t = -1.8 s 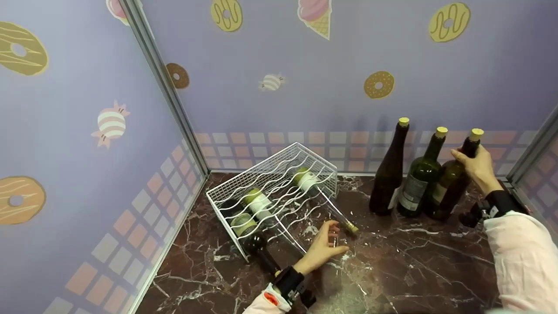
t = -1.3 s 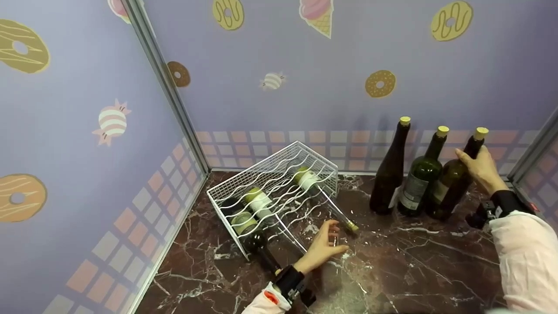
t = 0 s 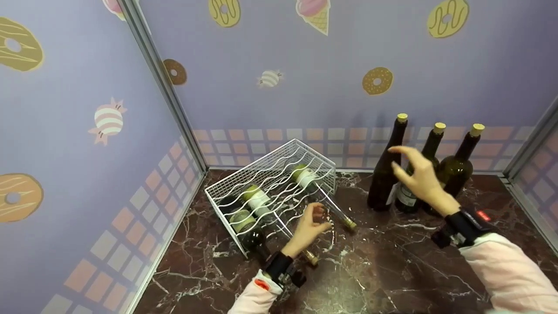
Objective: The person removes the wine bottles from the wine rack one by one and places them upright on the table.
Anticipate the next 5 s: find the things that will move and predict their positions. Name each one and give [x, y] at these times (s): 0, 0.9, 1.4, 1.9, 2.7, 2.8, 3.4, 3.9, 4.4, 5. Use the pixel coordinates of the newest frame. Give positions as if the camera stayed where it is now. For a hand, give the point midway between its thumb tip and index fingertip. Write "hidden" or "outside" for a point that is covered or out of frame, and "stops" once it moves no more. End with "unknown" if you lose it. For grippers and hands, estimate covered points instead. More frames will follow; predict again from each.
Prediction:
clear glass wine bottle: [316, 188] [316, 188] [316, 188] [317, 189] [322, 189] [324, 190] [341, 190] [353, 194] [359, 189] [365, 192]
left hand: [324, 212] [237, 198] [221, 208] [219, 211] [220, 212] [219, 212] [219, 212] [219, 211] [220, 212] [229, 191]
right hand: [390, 153] [349, 193] [344, 201] [335, 209] [341, 209] [343, 207] [362, 205] [380, 202] [386, 191] [391, 190]

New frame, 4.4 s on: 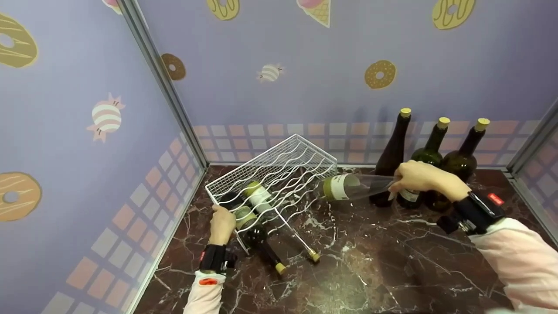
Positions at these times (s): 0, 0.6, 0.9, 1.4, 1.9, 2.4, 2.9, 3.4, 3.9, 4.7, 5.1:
clear glass wine bottle: [362, 186] [367, 189] [368, 190] [369, 191] [368, 194] [368, 197] [368, 198] [366, 199] [362, 190] [359, 186] [364, 190]
left hand: [221, 209] [230, 188] [280, 178] [326, 201] [339, 200] [345, 199] [350, 201] [348, 203] [346, 201] [360, 202] [366, 205]

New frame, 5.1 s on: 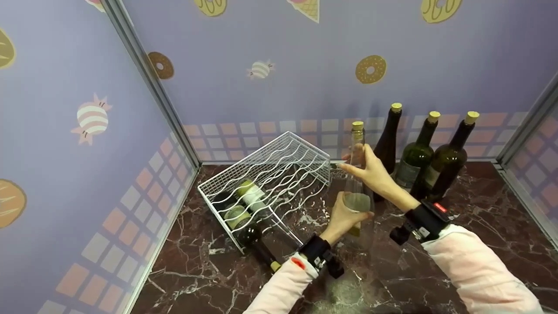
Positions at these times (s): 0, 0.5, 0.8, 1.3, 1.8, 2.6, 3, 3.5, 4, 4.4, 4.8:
clear glass wine bottle: [357, 186] [363, 190] [372, 192] [404, 190] [432, 187] [454, 182] stops
left hand: [360, 201] [364, 204] [363, 203] [351, 202] [343, 202] [340, 205] stops
right hand: [343, 155] [356, 159] [367, 159] [402, 154] [433, 149] [457, 150] [460, 150] [458, 149] [472, 137] [452, 125] [380, 155]

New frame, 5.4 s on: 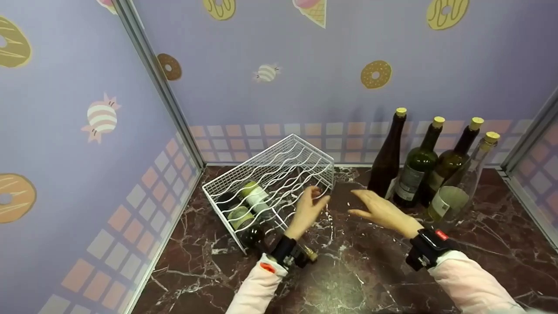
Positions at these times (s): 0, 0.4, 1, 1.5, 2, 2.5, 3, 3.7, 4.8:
clear glass wine bottle: [270, 215] [270, 215] [270, 215] [270, 215] [270, 215] [271, 215] [274, 219] [290, 219] [340, 214]
left hand: [321, 189] [265, 178] [219, 201] [216, 208] stops
right hand: [348, 197] [347, 206] [337, 208] [324, 211] [300, 224] [290, 234] [293, 239] [317, 237] [385, 217]

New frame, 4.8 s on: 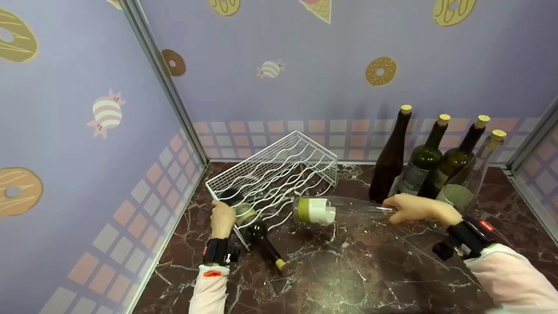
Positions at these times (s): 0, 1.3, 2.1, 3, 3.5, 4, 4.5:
clear glass wine bottle: [344, 211] [358, 207] [363, 204] [361, 202] [358, 195] [352, 190] [359, 199]
left hand: [221, 204] [326, 203] [342, 208] [344, 210] [340, 208] [343, 205] [354, 211]
right hand: [388, 215] [398, 203] [395, 194] [370, 190] [366, 141] [380, 141] [360, 155]

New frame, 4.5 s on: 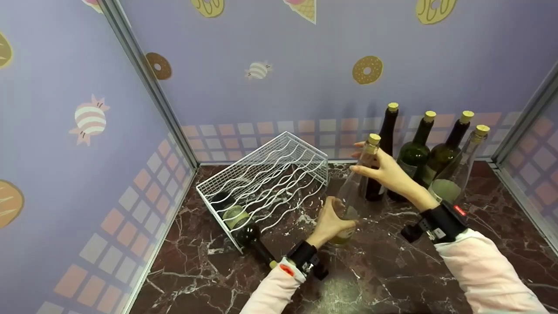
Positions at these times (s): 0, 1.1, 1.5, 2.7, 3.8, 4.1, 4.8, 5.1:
clear glass wine bottle: [350, 197] [388, 199] [405, 191] [416, 187] [420, 181] stops
left hand: [346, 210] [344, 213] [341, 214] [339, 220] [334, 216] [329, 209] [292, 188] [261, 184]
right hand: [350, 153] [389, 160] [409, 155] [420, 150] [372, 153] [353, 173] [354, 194] [356, 200]

